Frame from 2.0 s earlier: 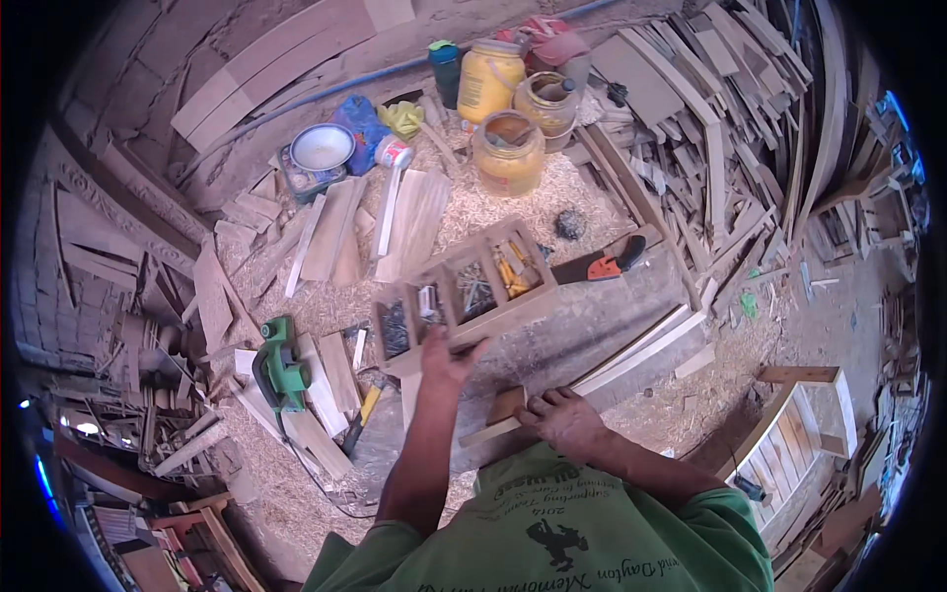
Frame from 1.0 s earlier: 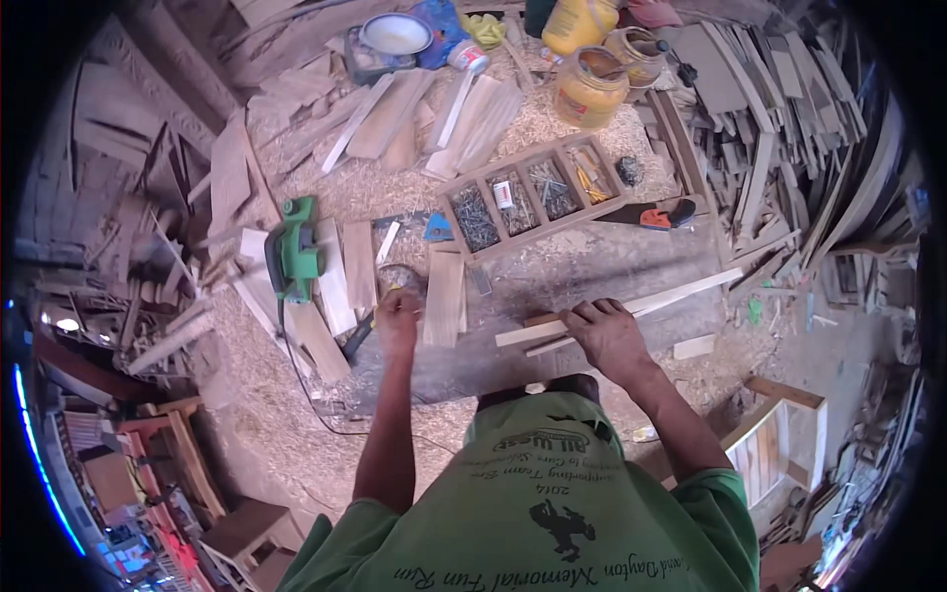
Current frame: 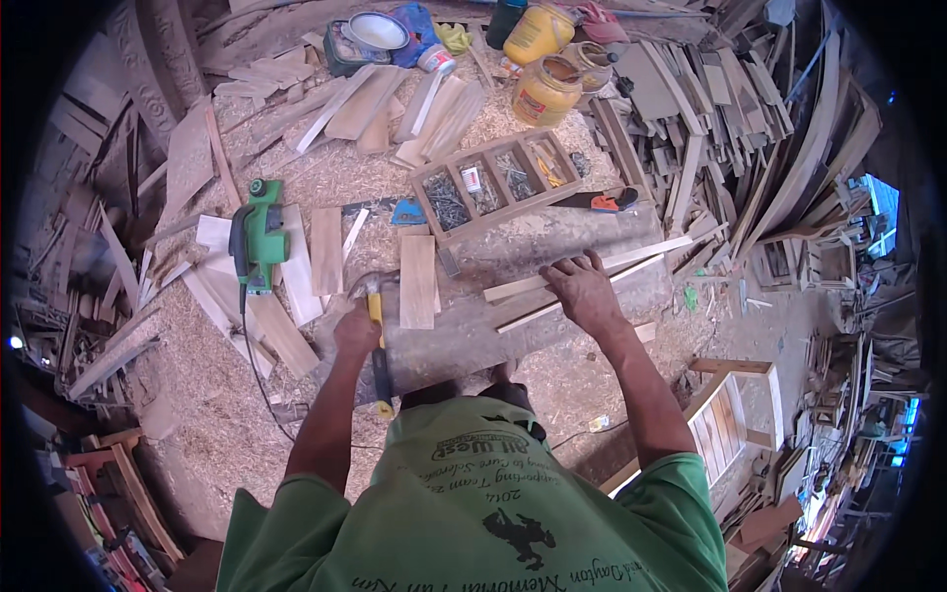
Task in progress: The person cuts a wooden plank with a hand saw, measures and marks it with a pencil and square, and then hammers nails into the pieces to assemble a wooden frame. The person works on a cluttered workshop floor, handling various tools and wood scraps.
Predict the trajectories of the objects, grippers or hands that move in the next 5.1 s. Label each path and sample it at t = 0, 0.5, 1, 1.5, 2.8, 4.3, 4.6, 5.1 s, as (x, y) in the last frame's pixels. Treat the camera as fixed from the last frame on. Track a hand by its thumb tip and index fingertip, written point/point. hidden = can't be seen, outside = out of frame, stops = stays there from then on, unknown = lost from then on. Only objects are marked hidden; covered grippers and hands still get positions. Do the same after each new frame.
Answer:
claw hammer with yellow and black handle: (377, 334) (379, 336) (380, 334) (411, 364) (571, 269) (571, 273) stops
short wide wooden board: (518, 305) hidden hidden hidden (505, 290) (516, 293) stops
left hand: (376, 318)/(361, 295) (526, 298)/(524, 275) (526, 304)/(525, 290) (520, 302)/(515, 298) (510, 291)/(507, 277) (469, 251)/(470, 249) (502, 273)/(505, 269) (510, 278)/(512, 273)
right hand: (555, 286)/(545, 271) (557, 292)/(556, 270) (380, 376)/(398, 331) (420, 387)/(405, 361) (533, 268)/(533, 262) stops

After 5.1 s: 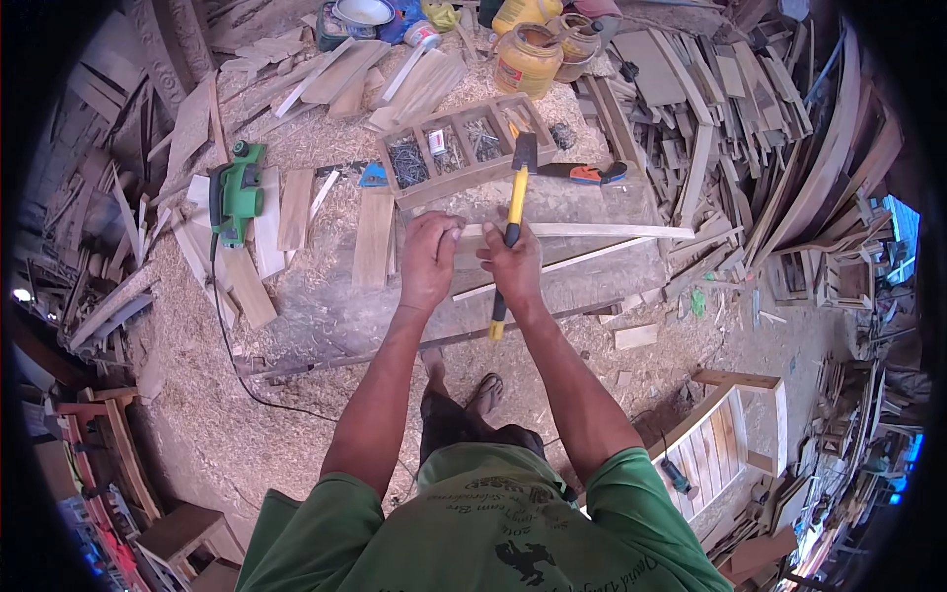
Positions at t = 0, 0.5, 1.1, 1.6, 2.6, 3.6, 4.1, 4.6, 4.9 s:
claw hammer with yellow and black handle: (513, 229) (519, 273) (510, 283) (523, 259) (519, 240) (520, 245) (519, 244) (519, 249) (531, 268)
left hand: (454, 233)/(458, 227) (455, 230)/(461, 221) (455, 231)/(461, 221) (451, 236)/(458, 225) (431, 219)/(427, 217) (432, 221)/(428, 218) (434, 223)/(432, 214) (447, 243)/(455, 225) (449, 245)/(457, 226)
right hand: (488, 227)/(495, 227) (514, 285)/(519, 225) (509, 284)/(513, 226) (503, 237)/(513, 227) (502, 220)/(512, 209) (501, 220)/(511, 214) (501, 220)/(510, 214) (503, 225)/(511, 219) (514, 246)/(530, 219)

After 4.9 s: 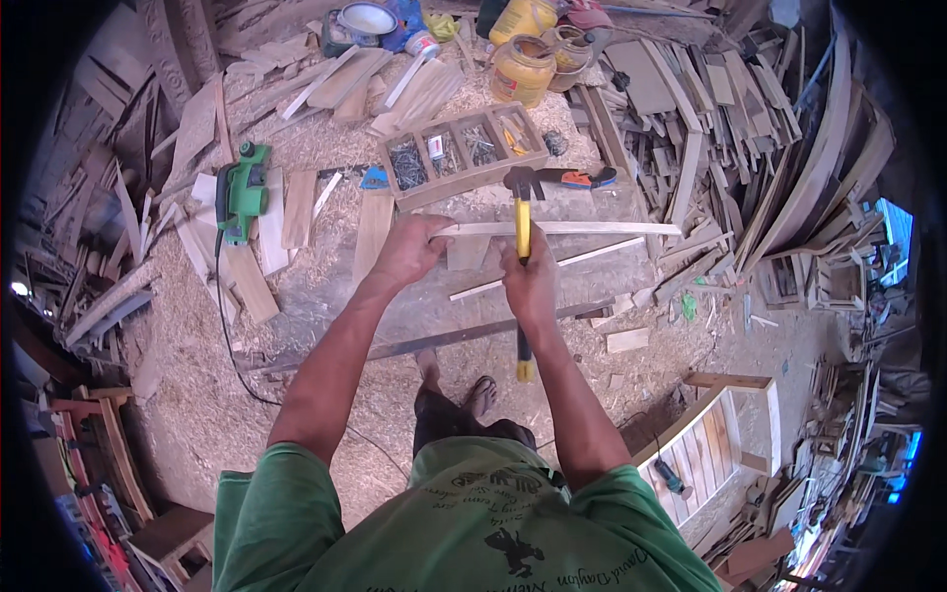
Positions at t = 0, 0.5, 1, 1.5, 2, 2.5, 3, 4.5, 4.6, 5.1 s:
claw hammer with yellow and black handle: (524, 263) (505, 270) (505, 281) (507, 276) (504, 283) (536, 300) (522, 307) (517, 258) (583, 256) (549, 249)
right hand: (509, 243)/(524, 218) (497, 265)/(502, 212) (498, 263)/(502, 207) (500, 276)/(505, 224) (497, 276)/(508, 220) (538, 292)/(567, 256) (520, 287)/(531, 264) (507, 268)/(530, 214) (549, 268)/(601, 216) (533, 258)/(572, 200)

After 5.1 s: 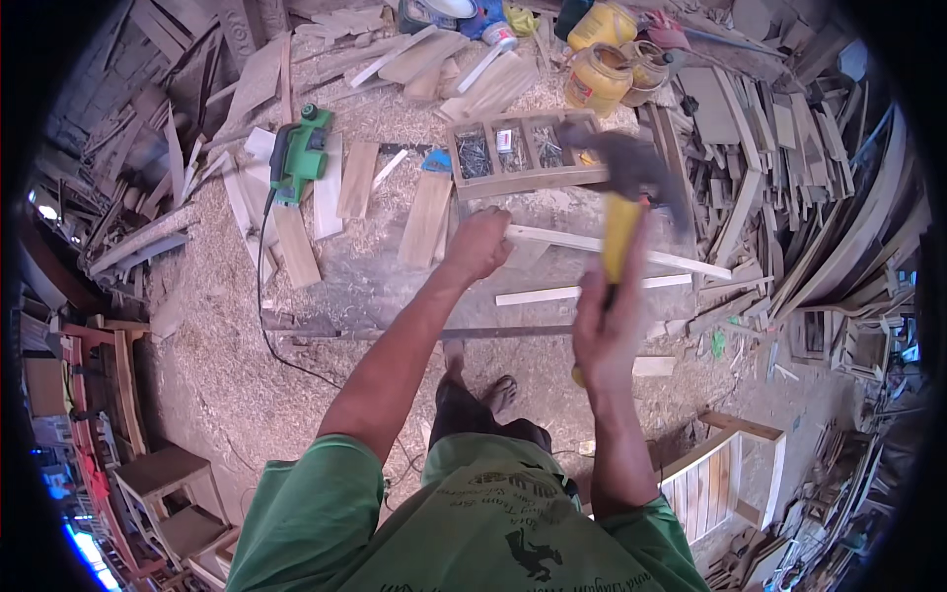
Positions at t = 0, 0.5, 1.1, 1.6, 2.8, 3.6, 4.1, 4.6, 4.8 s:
claw hammer with yellow and black handle: (613, 266) (584, 264) (636, 268) (571, 292) (560, 255) (571, 264) (584, 275) (596, 300) (585, 305)
long pale wooden strip: (611, 247) (613, 250) (612, 250) (613, 253) (630, 264) (636, 260) (638, 263) (629, 261) (630, 261)
left hand: (509, 244)/(503, 228) (508, 248)/(502, 229) (506, 248)/(501, 233) (508, 249)/(505, 231) (445, 145)/(445, 145) (534, 233)/(540, 230) (535, 243)/(540, 239) stops
right hand: (595, 273)/(644, 222) (576, 277)/(605, 229) (601, 280)/(642, 236) (563, 300)/(583, 254) (549, 241)/(565, 243) (560, 244)/(571, 250) (571, 266)/(589, 245) (584, 311)/(608, 260) (585, 311)/(604, 262)

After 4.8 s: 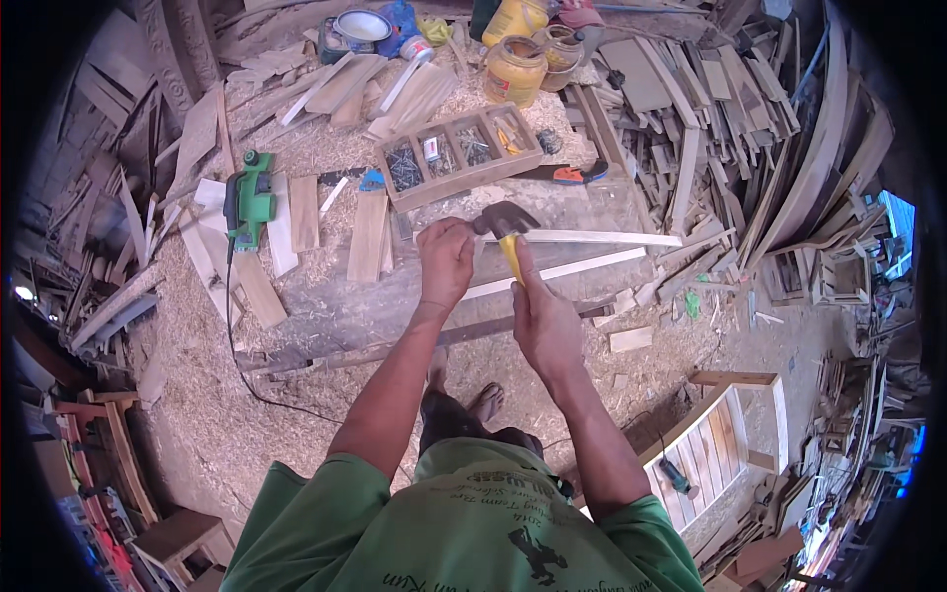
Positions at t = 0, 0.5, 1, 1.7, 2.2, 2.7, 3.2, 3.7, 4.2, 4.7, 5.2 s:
claw hammer with yellow and black handle: (522, 284) (558, 306) (655, 230) (548, 273) (524, 275) (515, 280) (527, 271) (565, 238) (563, 216) stops
long pale wooden strip: (567, 235) (564, 225) (560, 224) (545, 224) (544, 225) (544, 222) (537, 204) (533, 184) (538, 184) (558, 194) (607, 140)
long pale wooden strip: (555, 271) (555, 271) (555, 271) (555, 271) (555, 271) (555, 271) (555, 271) (555, 271) (555, 271) (534, 273) (506, 251)
short wide wooden board: hidden hidden hidden hidden hidden hidden hidden hidden hidden (481, 236) (521, 182)
left hand: (474, 241)/(475, 231) (472, 242)/(464, 227) (475, 242)/(466, 228) (475, 245)/(467, 229) (473, 243)/(469, 222) (474, 244)/(459, 200) (477, 242)/(458, 196) (476, 250)/(468, 215) (471, 237)/(469, 212) (478, 282)/(470, 300) (450, 237)/(442, 239)
right hand: (525, 290)/(531, 238) (549, 307)/(574, 263) (617, 248)/(683, 189) (534, 280)/(541, 232) (523, 278)/(536, 231) (520, 280)/(526, 235) (521, 275)/(528, 236) (553, 236)/(555, 192) (522, 199)/(513, 188) (512, 226)/(497, 197) (567, 161)/(553, 139)

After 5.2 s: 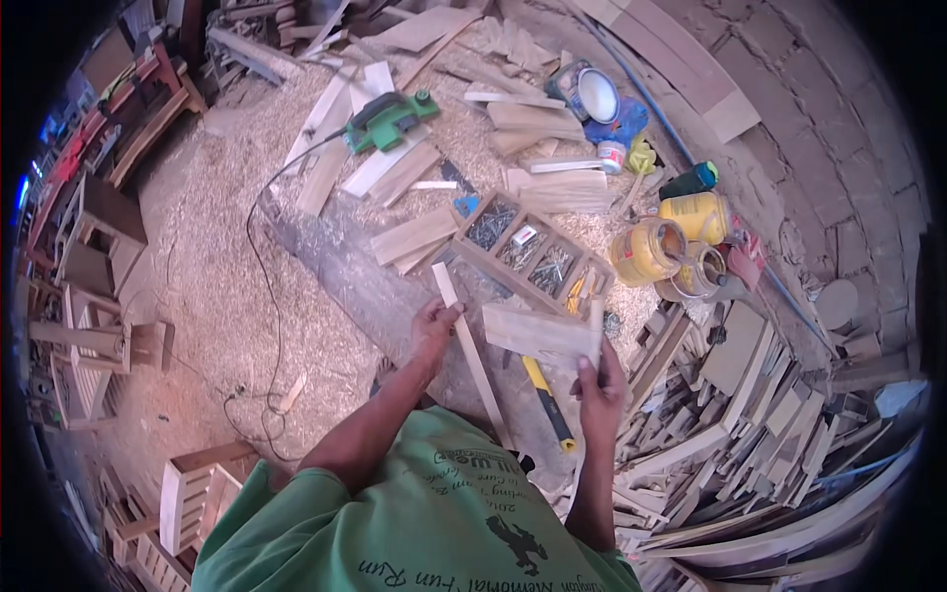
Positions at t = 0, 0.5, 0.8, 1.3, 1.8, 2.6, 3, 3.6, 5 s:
claw hammer with yellow and black handle: (545, 397) (545, 397) (545, 397) (545, 397) (545, 397) (535, 400) (535, 402) (515, 394) (501, 425)
long pale wooden strip: (595, 392) (603, 410) (560, 389) (434, 326) (409, 315) (416, 328) (416, 328) (410, 307) (402, 340)
long pale wooden strip: (473, 360) (466, 316) (395, 272) (419, 243) (438, 276) (424, 306) (429, 297) (411, 290) (406, 312)
short wide wooden board: (536, 334) (550, 310) (542, 274) (567, 321) (493, 345) (475, 359) (476, 362) (472, 376) (469, 379)
left hand: (458, 305)/(455, 299) (463, 252)/(489, 253) (449, 225)/(467, 213) (534, 281)/(554, 250) (496, 341)/(517, 332) (476, 351)/(495, 335) (474, 355)/(492, 338) (494, 263)/(497, 260) (479, 362)/(484, 359)
right hand: (581, 360)/(596, 333) (616, 357)/(628, 328) (596, 352)/(620, 335) (529, 356)/(548, 346) (462, 367)/(458, 367) (517, 383)/(532, 376) (513, 365)/(516, 364) (501, 389)/(509, 388) (501, 378)/(509, 372)

